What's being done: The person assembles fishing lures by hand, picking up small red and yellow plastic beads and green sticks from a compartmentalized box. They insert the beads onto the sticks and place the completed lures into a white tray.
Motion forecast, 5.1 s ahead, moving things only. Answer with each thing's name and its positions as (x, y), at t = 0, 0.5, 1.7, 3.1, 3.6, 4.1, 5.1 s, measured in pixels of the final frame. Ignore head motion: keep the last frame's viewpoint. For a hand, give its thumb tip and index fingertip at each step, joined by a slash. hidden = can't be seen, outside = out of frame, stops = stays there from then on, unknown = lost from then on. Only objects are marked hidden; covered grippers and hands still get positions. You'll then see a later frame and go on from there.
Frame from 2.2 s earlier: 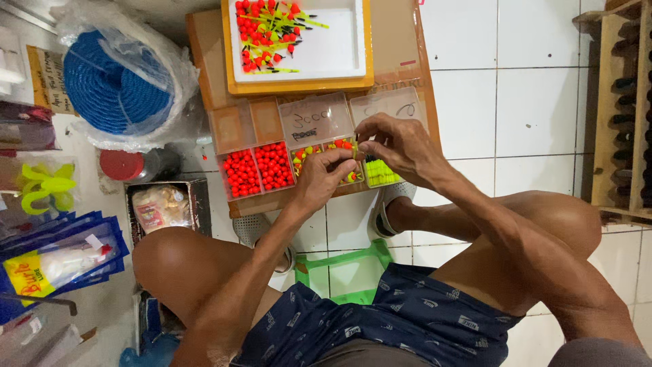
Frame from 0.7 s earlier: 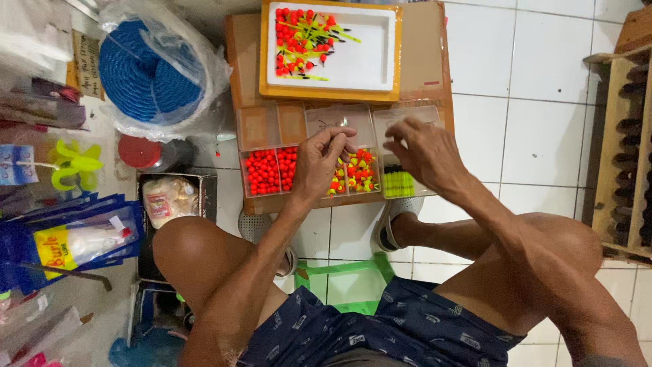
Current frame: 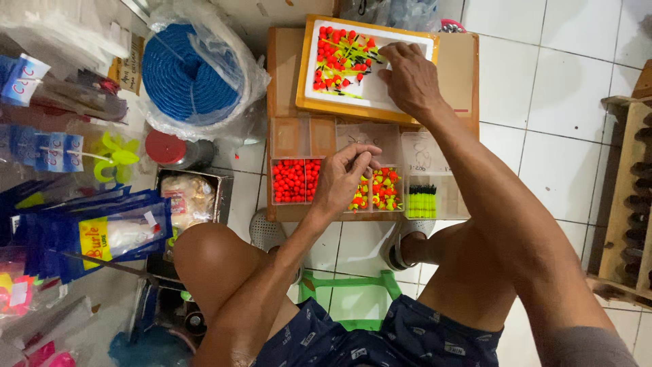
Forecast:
yellow-green stick with black tip: hidden hidden (378, 60) (398, 145) (387, 157) (428, 196) hidden
yellow-green stick with black tip: hidden hidden hidden (380, 153) (373, 147) (378, 154) (410, 187)
left hand: (368, 155)/(380, 154) (376, 158)/(386, 159) (369, 156)/(380, 156) (381, 161)/(389, 158) (374, 155)/(383, 156) (380, 160)/(390, 157) (409, 193)/(408, 186)
right hand: (381, 70)/(381, 49) (380, 68)/(375, 63) (392, 67)/(389, 62) (397, 152)/(404, 135) (401, 173)/(383, 148) (436, 188)/(430, 183) (419, 187)/(415, 177)

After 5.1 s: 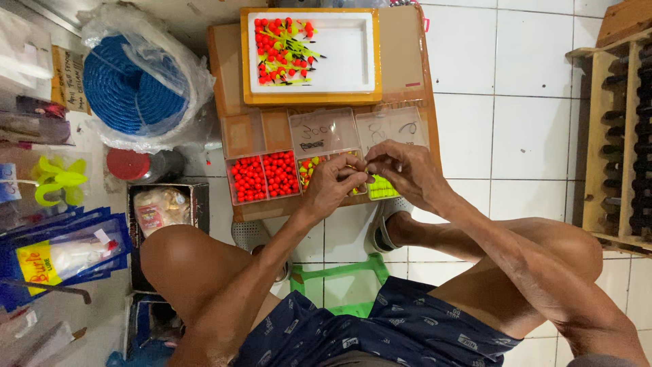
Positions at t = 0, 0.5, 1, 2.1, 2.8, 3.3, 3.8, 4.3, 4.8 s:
yellow-green stick with black tip: (365, 168) (389, 174) hidden hidden hidden hidden hidden hidden hidden
left hand: (366, 175)/(365, 168) (347, 153)/(352, 148) (211, 116)/(217, 110) (227, 171)/(218, 159) (224, 177)/(228, 170) (232, 175)/(229, 172) (221, 166)/(227, 157) (217, 176)/(230, 176) (214, 172)/(227, 166)
right hand: (372, 167)/(367, 157) (395, 167)/(390, 163) (391, 163)/(386, 155) (363, 191)/(378, 156) (415, 188)/(405, 179) (401, 178)/(395, 167) (378, 157)/(366, 150) (376, 152)/(385, 148) (370, 147)/(374, 145)

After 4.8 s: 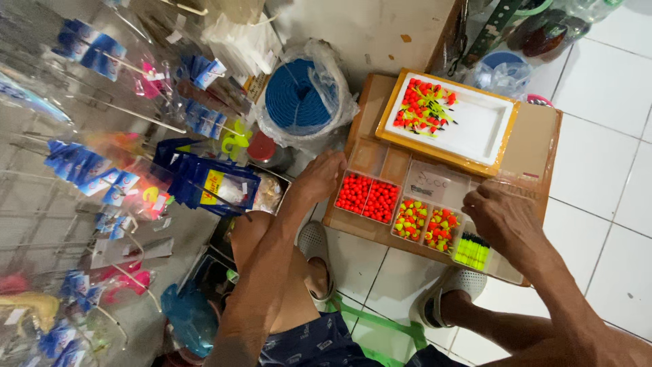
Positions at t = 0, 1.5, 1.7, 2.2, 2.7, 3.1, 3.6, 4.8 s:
left hand: (327, 175)/(339, 175) (402, 184)/(422, 167) (400, 187)/(420, 162) (400, 187)/(419, 165) (408, 177)/(417, 167) (405, 179)/(417, 167) (411, 177)/(415, 167) (407, 178)/(414, 171)
right hand: (470, 209)/(475, 210) (416, 125)/(412, 110) (435, 129)/(435, 118) (412, 114)/(406, 97) (407, 124)/(399, 120) (430, 106)/(424, 104) (425, 116)/(415, 113) (432, 101)/(430, 98)

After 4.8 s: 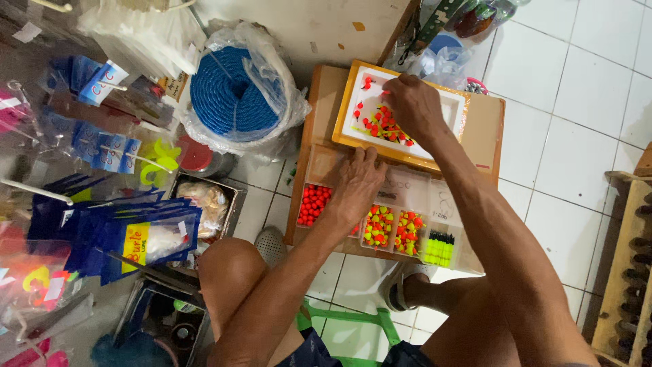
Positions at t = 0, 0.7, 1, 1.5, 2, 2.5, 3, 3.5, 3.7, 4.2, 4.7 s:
handful of red bead floats: hidden hidden hidden (366, 85) (371, 84) (347, 157) (346, 156) (345, 156) (353, 155) (382, 180) (377, 182)
red bead float: (360, 105) (360, 105) (360, 105) (360, 105) (360, 105) (360, 105) (357, 106) (375, 94) (383, 100) (400, 172) (424, 188)
left hand: (369, 182)/(376, 174) (375, 179)/(379, 173) (374, 178)/(378, 172) (370, 177)/(376, 172) (372, 146)/(382, 138) (344, 130)/(356, 139) (337, 137)/(355, 135) (338, 138)/(353, 136) (345, 136)/(362, 135) (375, 161)/(393, 157) (376, 177)/(384, 163)
right hand: (387, 96)/(384, 92) (372, 88)/(368, 88) (369, 90)/(367, 91) (368, 85)/(370, 87) (377, 83)/(377, 86) (350, 147)/(352, 149) (358, 115)/(359, 106) (375, 106)/(374, 95) (379, 108)/(379, 99) (397, 179)/(396, 164) (423, 192)/(413, 177)

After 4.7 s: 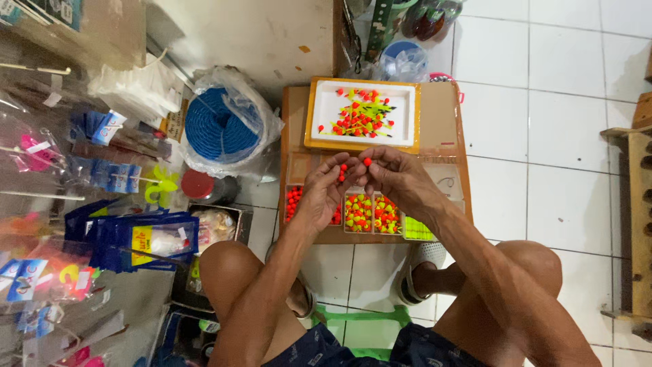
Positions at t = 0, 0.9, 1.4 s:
handful of red bead floats: (342, 172) (314, 168) (318, 171)
left hand: (339, 167)/(346, 155) (311, 155)/(318, 150) (331, 160)/(333, 167)
right hand: (368, 166)/(360, 156) (335, 199)/(330, 195) (335, 178)/(333, 166)

